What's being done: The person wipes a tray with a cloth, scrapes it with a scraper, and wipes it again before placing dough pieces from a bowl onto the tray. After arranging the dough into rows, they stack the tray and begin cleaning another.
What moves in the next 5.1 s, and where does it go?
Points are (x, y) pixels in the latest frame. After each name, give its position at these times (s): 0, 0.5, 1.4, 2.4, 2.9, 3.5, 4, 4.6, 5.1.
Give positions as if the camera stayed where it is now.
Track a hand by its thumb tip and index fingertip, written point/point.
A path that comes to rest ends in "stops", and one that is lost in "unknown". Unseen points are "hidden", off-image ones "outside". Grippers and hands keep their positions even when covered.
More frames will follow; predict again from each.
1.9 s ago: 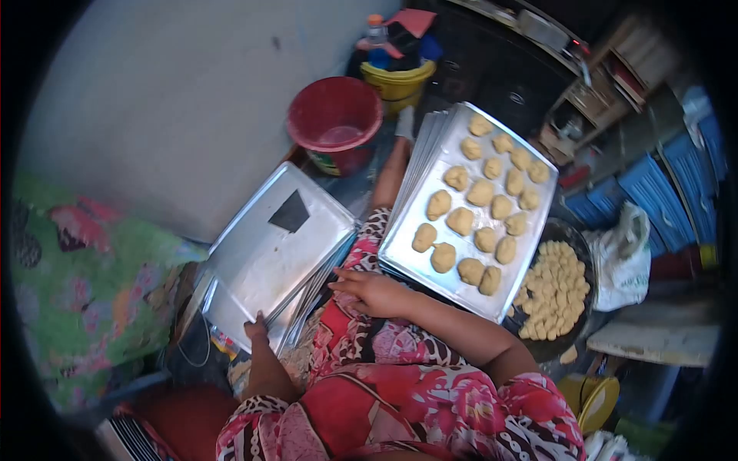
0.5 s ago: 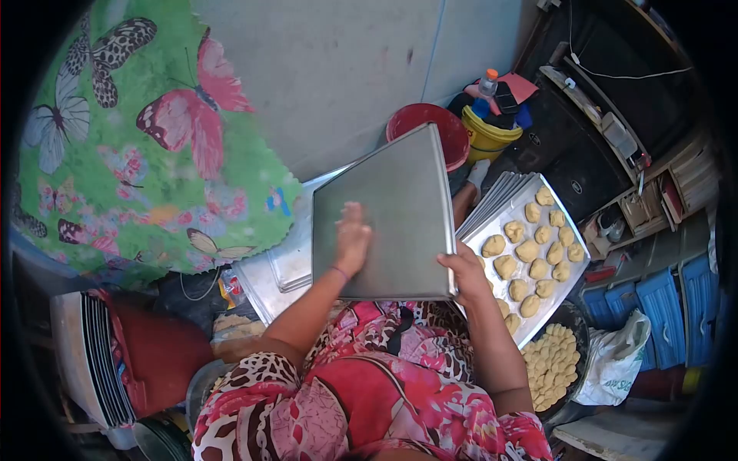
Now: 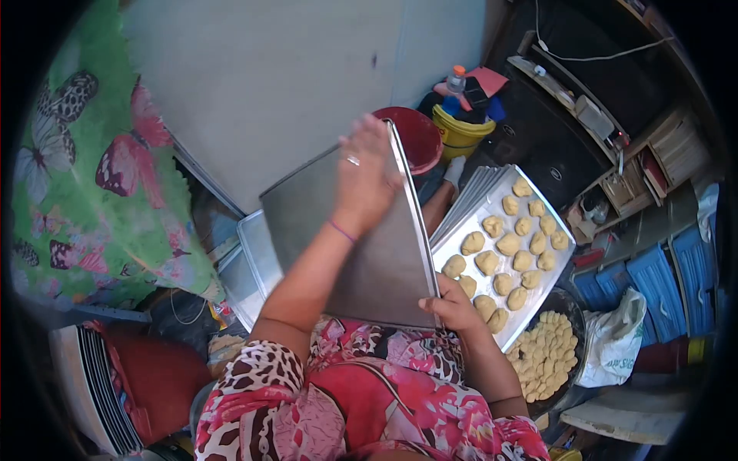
metal baking tray: (357, 242) (495, 191) (493, 256) (499, 262) stops
black scraper: (336, 249) (336, 249) (336, 249) (336, 249) (336, 249) (337, 247) (342, 250) (382, 226) (498, 328)
left hand: (403, 165)/(381, 118) (301, 224)/(288, 218) (430, 239)/(425, 241) (327, 233)/(367, 217) (345, 232)/(369, 227) (289, 204)/(294, 196) (329, 264)/(333, 244) (369, 223)/(370, 227) (485, 283)/(490, 248)
right hand: (421, 302)/(408, 277) (554, 302)/(559, 271) (524, 306)/(545, 295) (328, 271)/(344, 222) (341, 204)/(345, 200) (335, 285)/(336, 256) (352, 290)/(352, 256) (383, 277)/(416, 225) (505, 352)/(514, 322)

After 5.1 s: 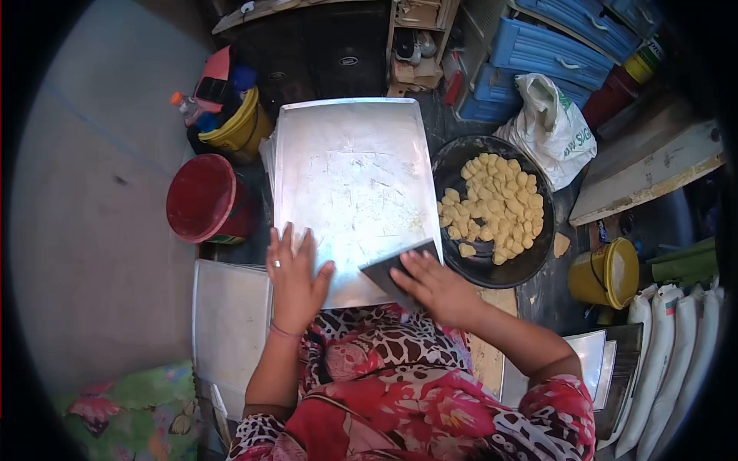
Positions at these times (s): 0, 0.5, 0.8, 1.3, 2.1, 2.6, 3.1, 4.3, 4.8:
black scraper: (398, 273) (369, 110) (387, 289) (327, 118) (224, 236) hidden hidden hidden hidden
left hand: (331, 262)/(304, 229) (294, 253)/(268, 230) (280, 254)/(269, 236) (278, 253)/(271, 233) (209, 280)/(232, 255) (206, 329)/(208, 328) (220, 301)/(226, 303) (457, 337)/(461, 321) (420, 341)/(423, 324)
right hand: (425, 290)/(398, 263) (388, 114)/(377, 97) (408, 291)/(382, 269) (347, 119)/(325, 96) (238, 242)/(217, 215) (324, 322)/(316, 317) (499, 276)/(504, 274) (466, 355)/(459, 345) (477, 332)/(471, 327)

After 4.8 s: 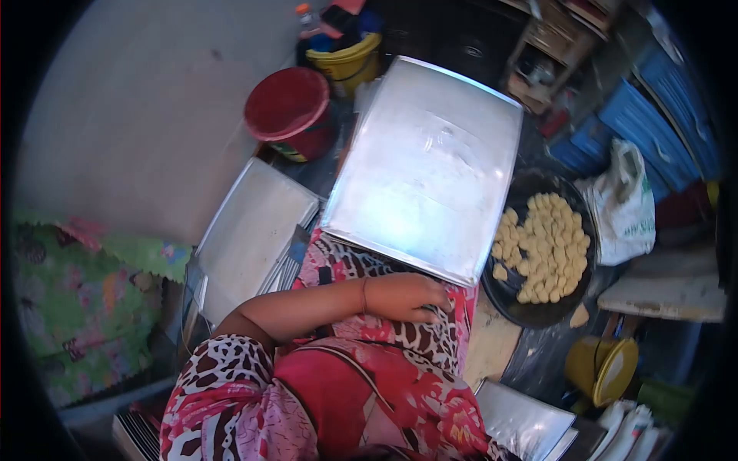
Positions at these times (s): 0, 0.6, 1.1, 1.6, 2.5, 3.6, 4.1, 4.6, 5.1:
metal baking tray: (429, 171) (429, 171) (433, 158) (431, 166) (433, 164) (431, 167) (433, 166) (432, 165) (431, 155)
red patterned cloth: hidden (499, 313) (410, 241) (410, 61) (427, 141) hidden hidden hidden hidden
left hand: (434, 321)/(444, 308) (336, 245)/(337, 243) (346, 182)/(346, 179) (349, 191)/(351, 175) (341, 193)/(344, 176) (340, 200)/(339, 178) (352, 164)/(348, 142) (363, 149)/(355, 126) (533, 212)/(547, 194)
right hand: (471, 352)/(468, 345) (516, 300)/(516, 297) (403, 282)/(389, 244) (409, 65)/(413, 63) (413, 141)/(408, 132) (504, 267)/(516, 253) (526, 170)/(511, 165) (515, 160)/(510, 157) (500, 246)/(507, 260)

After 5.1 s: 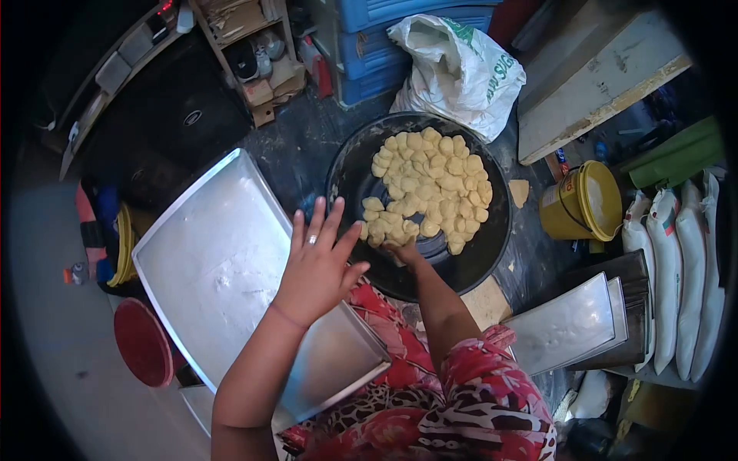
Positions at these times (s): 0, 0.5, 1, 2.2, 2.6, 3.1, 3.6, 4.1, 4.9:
clump of dough pieces: hidden hidden (383, 226) (394, 232) (339, 227) (238, 300) (243, 308) stops
left hand: (362, 263)/(356, 223) (359, 243)/(354, 214) (359, 247)/(357, 218) (326, 215)/(323, 184) (165, 261)/(191, 232) (214, 302)/(198, 284) (180, 312)/(176, 303) (188, 309)/(178, 301) (198, 332)/(184, 321)
right hand: (390, 236)/(410, 232) (411, 176)/(428, 155) (373, 196)/(391, 175) (394, 229)/(397, 209) (341, 247)/(332, 193) (267, 270)/(240, 214) (374, 246)/(374, 236) (382, 258)/(386, 241) (294, 310)/(280, 265)

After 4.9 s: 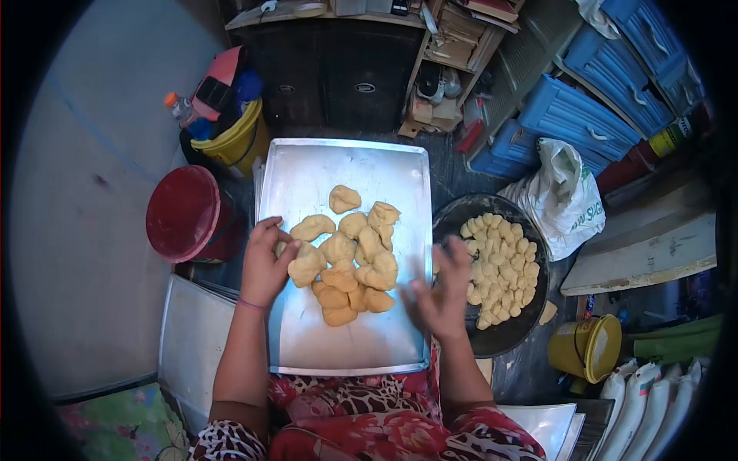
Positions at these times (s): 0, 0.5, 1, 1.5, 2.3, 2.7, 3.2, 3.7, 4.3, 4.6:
dough piece: (311, 227) (299, 192) (294, 160) (296, 162) (299, 166) stops
dough piece: (344, 199) (344, 199) (330, 155) (334, 157) (331, 158) (331, 158) (331, 158) (326, 158) (333, 160) (333, 160)
dough piece: hidden hidden hidden (361, 191) (376, 166) (368, 164) stops
dough piece: (384, 216) (384, 216) (384, 216) (384, 216) (392, 168) stops
dough piece: hidden hidden (287, 235) hidden hidden (292, 233) (297, 211) stops
dough piece: hidden hidden hidden hidden (382, 232) (379, 232) (326, 212) (324, 208) (333, 212) (336, 207)
dough piece: hidden hidden hidden hidden (369, 245) (369, 245) (369, 245) (369, 245) (376, 225) (359, 206)
left hand: (296, 244)/(289, 226) (293, 200)/(288, 192) (300, 174)/(299, 156) (332, 165)/(337, 146) (365, 174)/(373, 156) (301, 257)/(304, 239) (295, 178)/(289, 158) (298, 188)/(295, 163) (330, 228)/(333, 206) (336, 217)/(339, 196)
right hand: (414, 280)/(438, 243) (372, 273)/(371, 239) (326, 165)/(331, 140) (358, 188)/(359, 173) (387, 173)/(391, 153) (377, 237)/(373, 219) (324, 201)/(325, 189) (334, 184)/(327, 154) (374, 233)/(372, 211) (360, 226)/(370, 200)

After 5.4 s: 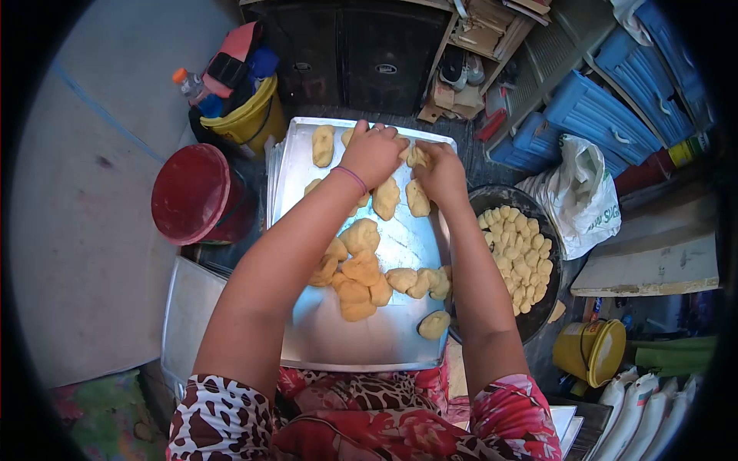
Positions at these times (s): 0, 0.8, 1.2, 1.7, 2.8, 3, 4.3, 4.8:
dough piece: (336, 249) (336, 249) (307, 244) (316, 237) (314, 246) stops
dough piece: hidden (362, 270) (362, 270) (383, 258) (385, 247) stops
dough piece: (323, 271) (323, 271) (323, 271) (323, 271) (323, 271) (323, 271) (316, 287) hidden
dough piece: hidden hidden hidden hidden (395, 310) (366, 325) (366, 325) hidden
left hand: (397, 157)/(403, 143) (338, 215)/(340, 193) (305, 242)/(298, 219) (323, 244)/(313, 221) (362, 314)/(375, 289) (349, 337)/(357, 315) (316, 297)/(318, 278) (357, 303)/(358, 282)
right hand: (414, 164)/(421, 136) (385, 230)/(390, 207) (356, 239)/(365, 219) (392, 258)/(397, 242) (428, 292)/(449, 260) (396, 327)/(408, 300) (340, 338)/(334, 323) (407, 319)/(414, 300)

